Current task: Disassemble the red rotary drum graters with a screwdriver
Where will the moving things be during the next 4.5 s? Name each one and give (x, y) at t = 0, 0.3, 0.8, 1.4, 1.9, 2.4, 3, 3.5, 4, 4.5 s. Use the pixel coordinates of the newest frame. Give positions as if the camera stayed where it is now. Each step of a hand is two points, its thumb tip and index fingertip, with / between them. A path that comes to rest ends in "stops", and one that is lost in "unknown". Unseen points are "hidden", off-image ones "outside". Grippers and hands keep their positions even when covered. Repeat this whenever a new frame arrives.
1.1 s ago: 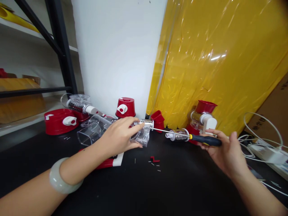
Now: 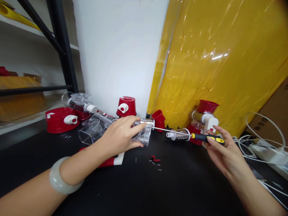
right hand: (208, 137)/(214, 128) (218, 132)/(204, 134) (222, 131)/(205, 135) (213, 132)/(203, 134) (215, 132)/(205, 135) (213, 132)/(204, 136) (213, 132)/(208, 135) (216, 133)/(205, 135) (222, 133)/(209, 134) (217, 133)/(207, 135)

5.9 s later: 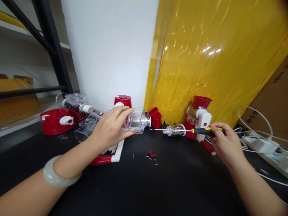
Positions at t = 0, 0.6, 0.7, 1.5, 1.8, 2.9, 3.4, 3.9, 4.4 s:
black and yellow screwdriver: (193, 131) (187, 139) (187, 139) (189, 139) (190, 139) (191, 139) (204, 131) (202, 130) (197, 132)
clear plastic grater housing: (133, 122) (141, 124) (142, 125) (142, 126) (142, 126) (142, 126) (141, 126) (141, 127) (136, 128)
small silver screw: (151, 129) (152, 146) (151, 147) (150, 147) (149, 148) (140, 161) stops
left hand: (135, 130)/(134, 110) (141, 127)/(134, 117) (141, 128)/(134, 118) (148, 147)/(149, 136) (148, 151)/(147, 146) (137, 130)/(139, 123) (135, 135)/(133, 120) (141, 134)/(142, 116) (139, 134)/(143, 119)
right hand: (209, 125)/(211, 127) (200, 130)/(201, 131) (200, 130)/(201, 131) (202, 128)/(203, 130) (203, 128)/(205, 130) (205, 129)/(206, 129) (220, 127)/(222, 127) (221, 127)/(224, 127) (216, 127)/(218, 127)

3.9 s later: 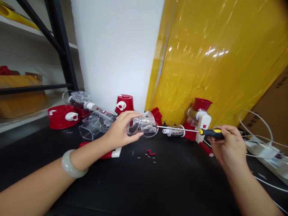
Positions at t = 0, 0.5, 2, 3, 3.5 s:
black and yellow screwdriver: (201, 131) (196, 133) (195, 135) (185, 135) (185, 140)
clear plastic grater housing: (141, 125) (137, 126) (135, 129) (128, 125) (128, 131)
small clear plastic base cap: (149, 122) (147, 125) (148, 128) (141, 126) (141, 131)
left hand: (141, 132)/(143, 115) (139, 132)/(144, 118) (138, 134)/(145, 121) (131, 131)/(138, 118) (130, 137)/(137, 126)
right hand: (219, 129)/(221, 129) (214, 129)/(216, 129) (214, 132)/(214, 130) (202, 136)/(198, 129) (198, 142)/(200, 134)

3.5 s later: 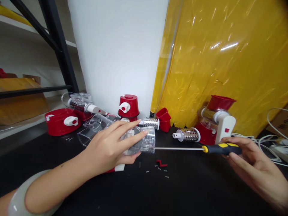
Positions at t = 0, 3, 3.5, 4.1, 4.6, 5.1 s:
black and yellow screwdriver: (205, 149) (210, 153) (211, 152) (211, 154) (209, 153) (211, 150)
right hand: (227, 154)/(225, 141) (262, 146)/(225, 145) (258, 147)/(229, 144) (245, 146)/(223, 147) (261, 146)/(225, 145) (249, 149)/(233, 140)

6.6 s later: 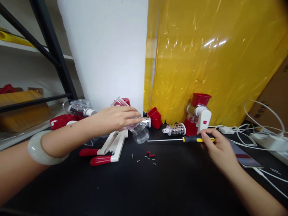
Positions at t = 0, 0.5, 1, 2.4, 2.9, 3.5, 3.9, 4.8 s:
black and yellow screwdriver: (184, 139) (182, 140) (176, 140) hidden (170, 153) hidden hidden hidden
clear plastic grater housing: (129, 118) (129, 122) (128, 121) (118, 115) (119, 116) stops
small clear plastic base cap: (141, 136) (137, 134) (137, 134) (135, 135) (143, 136) (140, 137) (139, 140) (138, 140)
left hand: (131, 123)/(144, 119) (129, 129)/(139, 117) (126, 130)/(129, 114) (121, 124)/(116, 107) (122, 124)/(118, 108) stops
right hand: (200, 134)/(199, 135) (197, 135)/(197, 136) (190, 137)/(189, 136) (136, 144)/(133, 132) (144, 128)/(141, 131) (143, 131)/(140, 129) (142, 143)/(140, 131) (140, 148)/(141, 133)

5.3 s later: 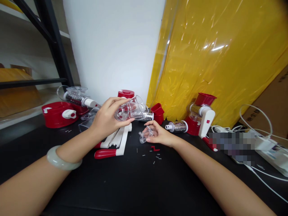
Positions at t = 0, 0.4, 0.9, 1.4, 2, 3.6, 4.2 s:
clear plastic grater housing: (129, 110) (128, 107) (111, 94) (92, 80) (109, 91) (53, 113) (57, 114)
small clear plastic base cap: (147, 134) (148, 129) (130, 121) (101, 133) (93, 138) hidden hidden
right hand: (147, 142)/(147, 126) (146, 137)/(147, 123) (128, 132)/(127, 115) (105, 131)/(106, 133) (120, 130)/(118, 129) (125, 153)/(121, 142) (134, 142)/(127, 133)

